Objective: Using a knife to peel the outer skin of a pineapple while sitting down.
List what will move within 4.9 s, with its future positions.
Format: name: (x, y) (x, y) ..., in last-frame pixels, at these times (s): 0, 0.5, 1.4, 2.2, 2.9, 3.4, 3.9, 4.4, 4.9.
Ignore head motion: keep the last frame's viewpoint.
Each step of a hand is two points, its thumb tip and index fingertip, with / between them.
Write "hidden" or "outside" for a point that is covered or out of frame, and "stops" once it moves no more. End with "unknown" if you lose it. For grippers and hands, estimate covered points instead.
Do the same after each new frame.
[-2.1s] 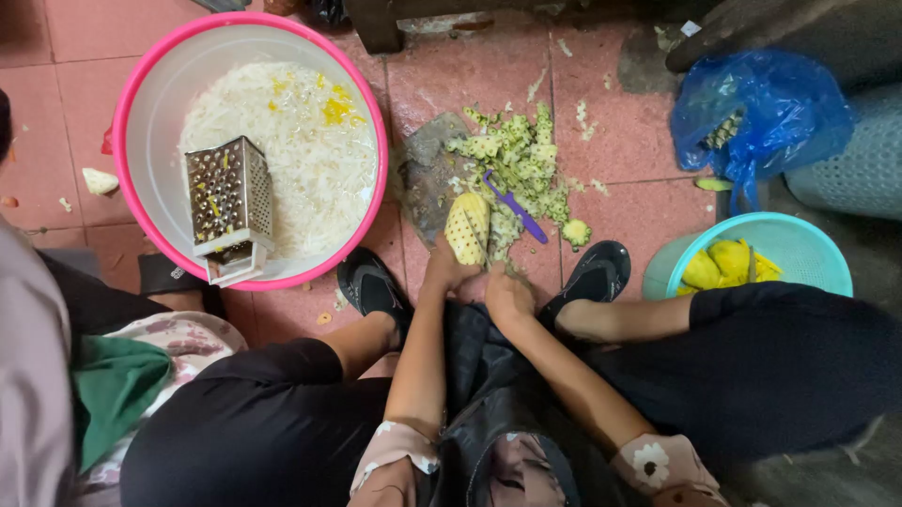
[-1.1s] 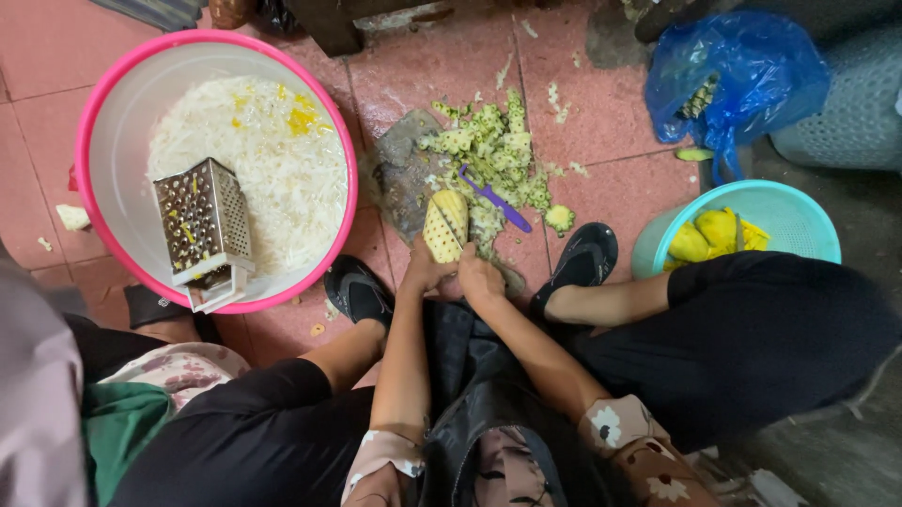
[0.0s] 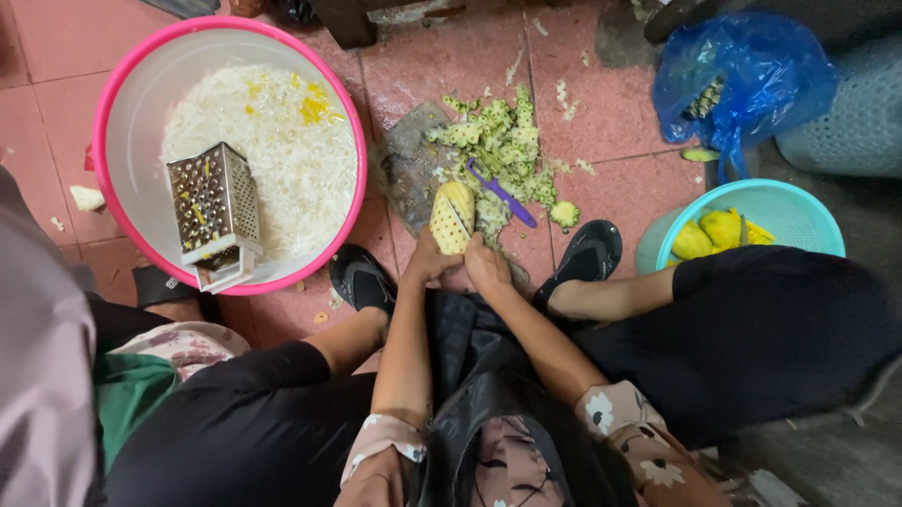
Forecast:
right hand: (479, 248)/(475, 247) (462, 249)/(470, 244) (476, 252)/(485, 259) (453, 217)/(455, 237) (484, 251)/(494, 257) (484, 252)/(492, 259) (483, 251)/(489, 261) (477, 246)/(485, 257) (464, 228)/(474, 242)

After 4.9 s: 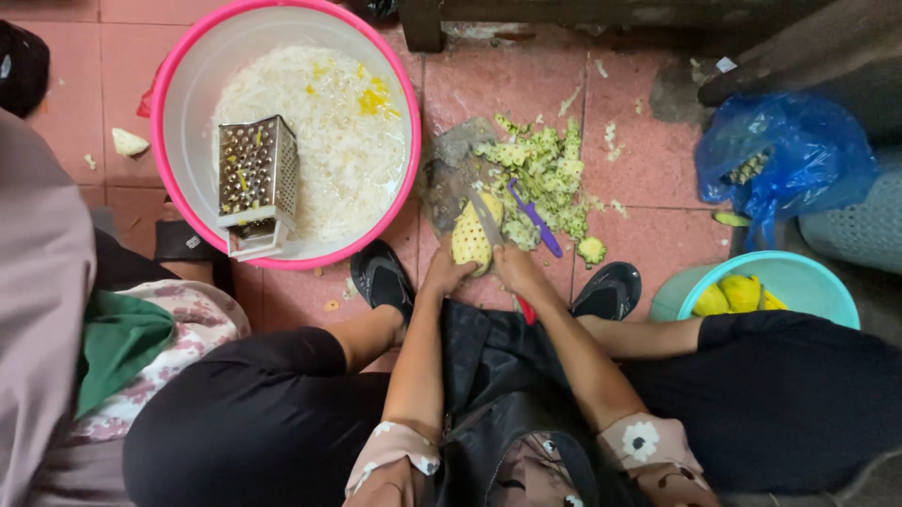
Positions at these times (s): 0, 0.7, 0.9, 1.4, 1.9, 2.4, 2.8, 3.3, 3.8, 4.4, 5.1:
red-handled knife: (496, 242) (495, 230) (527, 242) (509, 253) (509, 257) (501, 255) (539, 238) (509, 278) (505, 280) (487, 266) (486, 264)
left hand: (480, 266)/(457, 233) (484, 267)/(462, 234) (485, 266)/(461, 232) (492, 269)/(462, 233) (490, 269)/(462, 232) (486, 269)/(462, 234) (474, 260)/(455, 238) (470, 256)/(455, 244) stops
right hand: (494, 247)/(500, 262) (497, 218)/(493, 237) (524, 240)/(530, 258) (513, 265)/(521, 274) (512, 268)/(520, 277) (501, 262)/(506, 277) (535, 239)/(537, 270) (505, 295)/(512, 296) (514, 297)/(512, 298) (503, 282)/(499, 284) (500, 281)/(497, 280)

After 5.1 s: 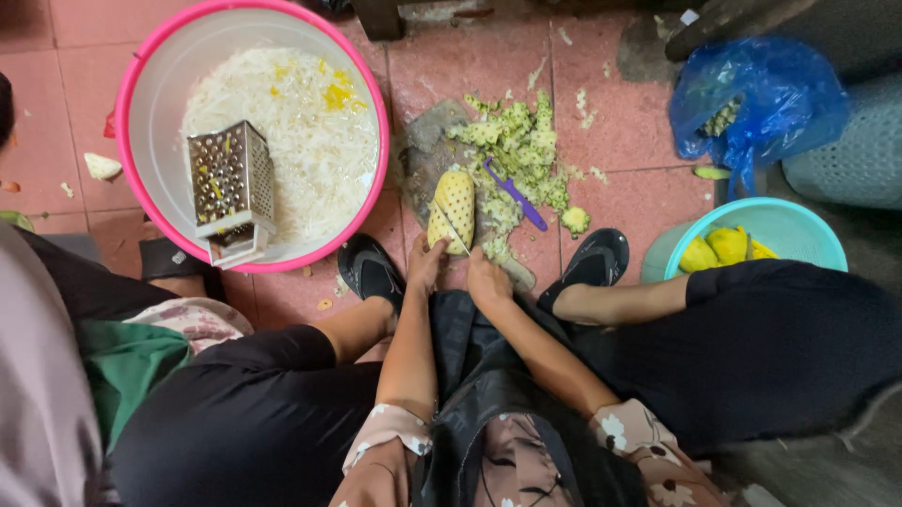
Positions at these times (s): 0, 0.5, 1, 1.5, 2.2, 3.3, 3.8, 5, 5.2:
red-handled knife: (465, 248) (464, 246) (471, 242) (470, 239) (479, 250) (469, 235) (464, 236) (487, 253) (486, 253)
left hand: (450, 237)/(433, 232) (448, 234)/(437, 228) (455, 232)/(438, 226) (452, 231)/(433, 224) (453, 232)/(433, 225) (455, 241)/(436, 229) (454, 242)/(438, 231) (467, 244)/(439, 212) (468, 247)/(434, 218)
right hand: (480, 264)/(478, 263) (475, 258)/(478, 258) (483, 257)/(483, 255) (471, 248)/(480, 248) (484, 260)/(493, 265) (471, 244)/(480, 252) (461, 232)/(459, 251) (490, 264)/(501, 266) (493, 265)/(501, 266)

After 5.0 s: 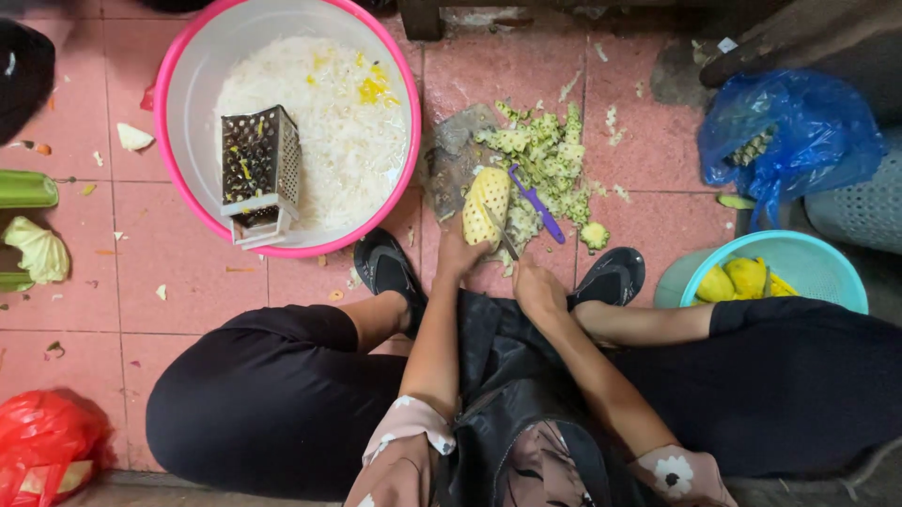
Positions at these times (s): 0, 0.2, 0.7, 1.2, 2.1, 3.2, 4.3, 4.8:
red-handled knife: (513, 255) (512, 255) (509, 252) (506, 252) (505, 251) (488, 233) stops
right hand: (516, 266)/(525, 269) (518, 267)/(526, 269) (517, 266)/(522, 267) (509, 262)/(516, 266) (519, 271)/(520, 269) (496, 246)/(492, 246) stops

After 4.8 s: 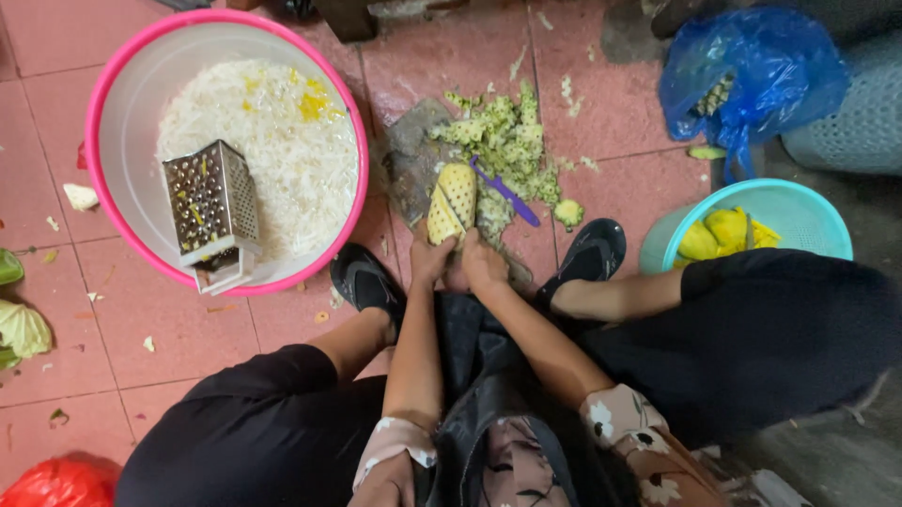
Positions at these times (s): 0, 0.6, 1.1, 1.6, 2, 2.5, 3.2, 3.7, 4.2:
red-handled knife: (464, 230) (477, 236) (464, 224) (462, 222) (475, 233) (476, 237) (459, 224) (453, 210) (470, 218)
right hand: (475, 244)/(472, 242) (478, 248)/(489, 253) (465, 232)/(473, 238) (459, 213)/(456, 228) (482, 247)/(493, 249) (481, 264)/(492, 247) (460, 237)/(466, 237) (459, 226)/(464, 220) (474, 226)/(483, 230)

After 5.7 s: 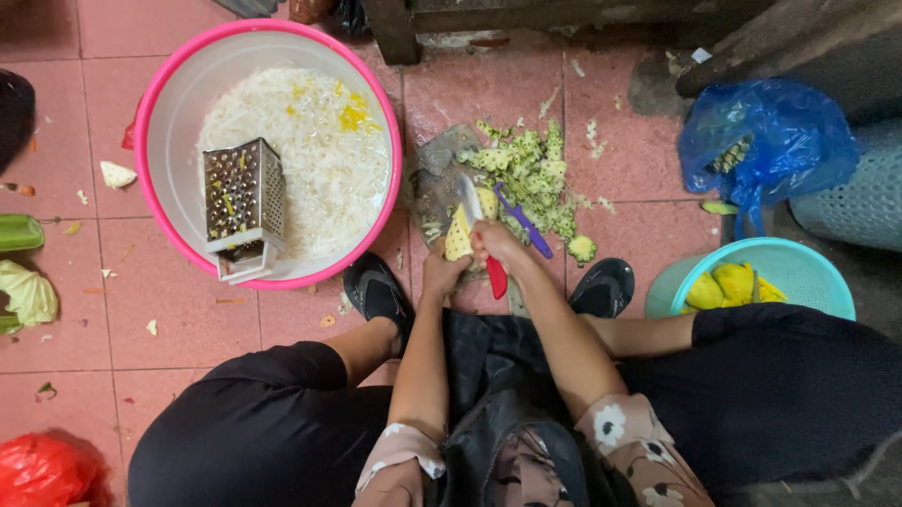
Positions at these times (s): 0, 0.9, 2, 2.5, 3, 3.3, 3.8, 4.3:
red-handled knife: (481, 232) (500, 251) (493, 229) (500, 248) (505, 243) (503, 242) (496, 241) (485, 229)
left hand: (473, 259)/(454, 240) (480, 256)/(447, 227) (475, 253)/(448, 225) (474, 251)/(447, 225) (488, 262)/(452, 235) (488, 262)/(452, 235) (492, 261)/(452, 234) (476, 259)/(452, 234)
right hand: (477, 220)/(473, 232) (505, 260)/(510, 270) (490, 223)/(487, 239) (511, 259)/(517, 257) (517, 257)/(517, 256) (516, 256)/(514, 257) (497, 257)/(504, 257) (489, 246)/(490, 245)

